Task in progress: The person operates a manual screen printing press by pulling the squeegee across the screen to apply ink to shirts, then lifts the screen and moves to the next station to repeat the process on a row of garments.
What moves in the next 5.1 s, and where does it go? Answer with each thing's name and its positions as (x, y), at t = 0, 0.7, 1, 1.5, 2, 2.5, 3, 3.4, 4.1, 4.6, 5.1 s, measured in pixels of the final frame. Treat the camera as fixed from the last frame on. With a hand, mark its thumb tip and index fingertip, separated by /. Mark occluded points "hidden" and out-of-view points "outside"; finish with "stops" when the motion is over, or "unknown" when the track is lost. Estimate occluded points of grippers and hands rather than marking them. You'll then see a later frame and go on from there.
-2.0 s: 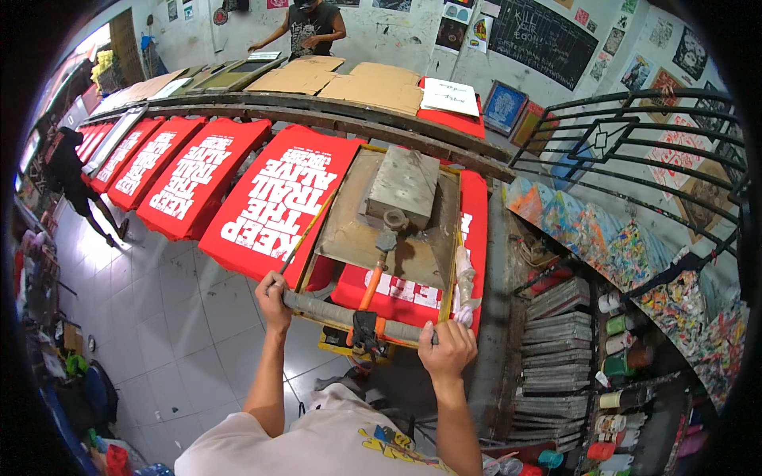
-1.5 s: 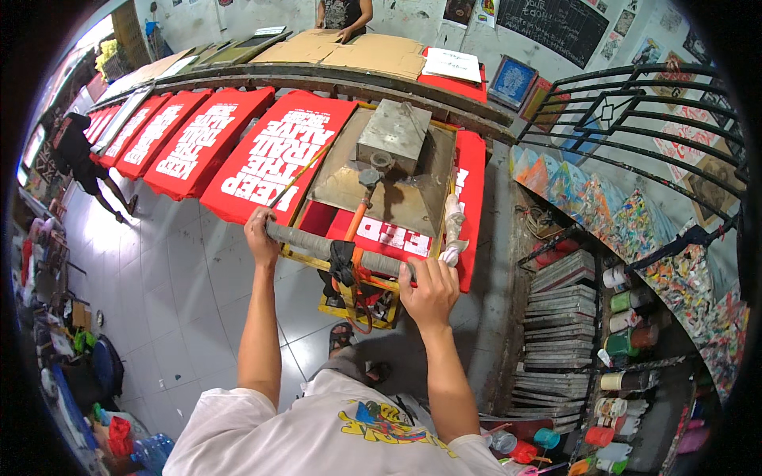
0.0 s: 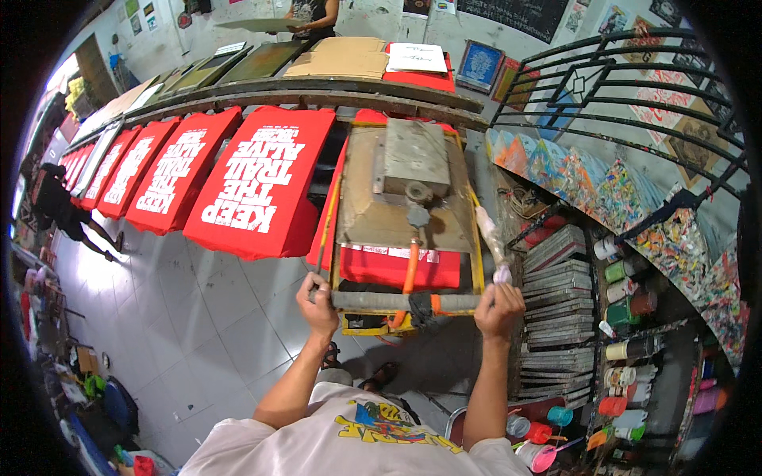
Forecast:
metal flash dryer on yellow wheeled stand: (407, 212) (422, 227) (428, 226) (421, 225) (423, 227) (426, 224) (427, 224) (425, 225) (407, 266) (384, 295) (384, 294)
black cloth: hidden (385, 304) (386, 306) hidden hidden hidden hidden hidden (335, 343) (307, 355) (307, 355)
left hand: (323, 283)/(323, 292) (353, 320)/(346, 326) (342, 313)/(338, 319) (312, 268)/(313, 276) (310, 266)/(312, 272) (309, 266)/(311, 272) (306, 266)/(309, 273) (307, 265)/(309, 272) (307, 268)/(306, 278) (291, 282)/(289, 291) (292, 282)/(292, 290)
right hand: (491, 284)/(492, 297) (517, 316)/(514, 325) (508, 330)/(507, 341) (475, 314)/(480, 331) (475, 313)/(479, 329) (472, 313)/(476, 329) (473, 313)/(474, 326) (473, 314)/(475, 329) (463, 341)/(462, 352) (434, 380)/(433, 389) (436, 382)/(435, 390)

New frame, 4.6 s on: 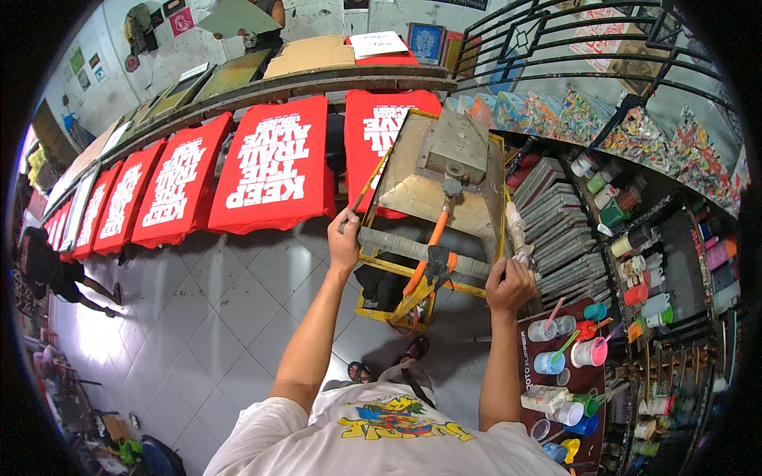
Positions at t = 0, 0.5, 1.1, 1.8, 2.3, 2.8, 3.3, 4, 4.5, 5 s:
metal flash dryer on yellow wheeled stand: (443, 196) (443, 195) (442, 195) (443, 194) (442, 194) (402, 197) (401, 188) stops
left hand: (354, 217)/(351, 229) (356, 215)/(354, 227) (355, 217)/(353, 227) (356, 216)/(354, 226) (354, 219)/(351, 229) (331, 266)/(329, 279) (317, 255)/(321, 268) stops
right hand: (503, 257)/(503, 270) (505, 258)/(505, 270) (505, 258)/(504, 270) (505, 258)/(505, 269) (504, 258)/(504, 271) (488, 245)/(490, 254) (475, 237)/(481, 248) (472, 239)/(480, 253) (472, 240)/(481, 252) (466, 235)/(474, 228)

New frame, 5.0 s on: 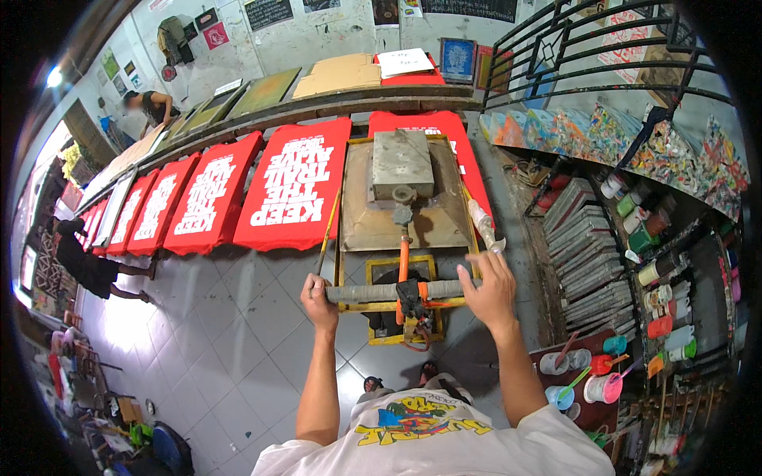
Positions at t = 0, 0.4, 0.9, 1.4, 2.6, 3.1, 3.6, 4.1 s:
metal flash dryer on yellow wheeled stand: (402, 217) (400, 221) (400, 221) (401, 227) (250, 400) (194, 468) outside (185, 461)
black cloth: (388, 307) (388, 307) (388, 307) (380, 320) (247, 385) (192, 421) (128, 440) (201, 436)
red cloth with dark graphic: hidden hidden hidden hidden hidden hidden (223, 443) (249, 449)
left hand: (318, 279)/(323, 290) (318, 277)/(326, 285) (319, 277)/(325, 284) (315, 276)/(316, 272) (247, 317)/(257, 334) (215, 385)/(226, 396) (146, 433)/(151, 429) (169, 410)/(179, 411)
right hand: (464, 267)/(472, 260) (418, 227)/(399, 212) (409, 218)/(405, 210) (444, 276)/(463, 265) (266, 449)/(285, 459) (174, 446)/(176, 462) (136, 459)/(136, 472) (224, 475)/outside

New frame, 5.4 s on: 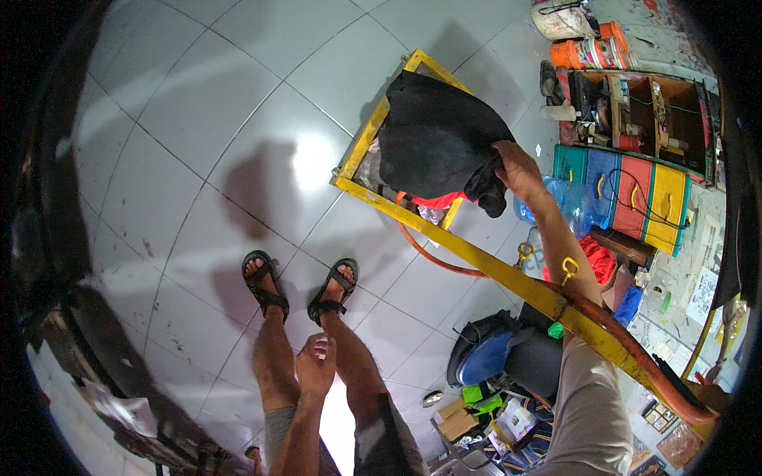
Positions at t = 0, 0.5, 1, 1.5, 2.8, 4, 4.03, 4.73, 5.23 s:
black cloth: (443, 140) (443, 138) (477, 129) (431, 74) (431, 74) (431, 74) (431, 74) (431, 74) (399, 59)
red cloth with dark graphic: (436, 200) (436, 200) (480, 183) (467, 133) (462, 136) (460, 129) (465, 125) (421, 205) (421, 205)
left hand: (332, 341)/(326, 335) (338, 340)/(330, 334) (338, 341)/(328, 334) (340, 341)/(331, 335) (340, 340)/(334, 339) (334, 338)/(331, 336) (334, 337)/(331, 336) (332, 332)/(331, 336) (391, 104)/(379, 98)
right hand: (498, 169)/(497, 144) (491, 184)/(505, 137) (551, 141)/(543, 110) (496, 177)/(493, 156) (488, 163)/(499, 147) (501, 125)/(501, 107) (510, 124)/(512, 106) (505, 247)/(504, 212) (421, 402)/(423, 393)

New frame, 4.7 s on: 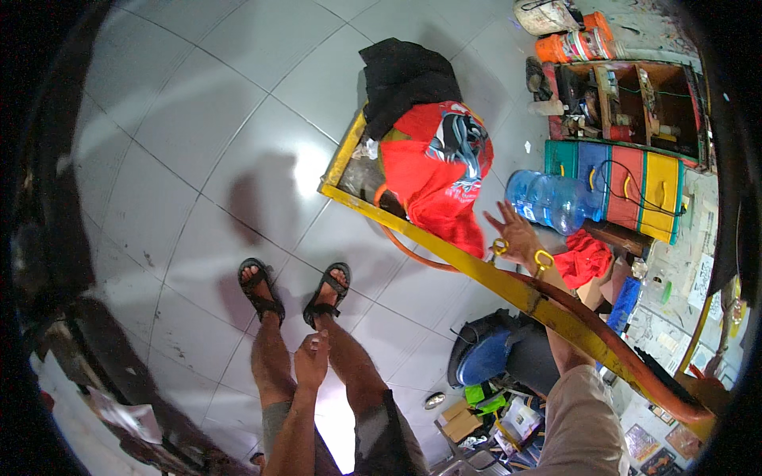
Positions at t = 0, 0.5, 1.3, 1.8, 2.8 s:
black cloth: (407, 79) (367, 67) (430, 144) hidden hidden
left hand: (320, 334)/(320, 338) (366, 111)/(355, 106) (503, 218)/(484, 238) unknown
right hand: (487, 243)/(483, 207) (416, 401)/(418, 393) (433, 409)/(436, 398) (677, 388)/(705, 371) (596, 297)/(615, 255)

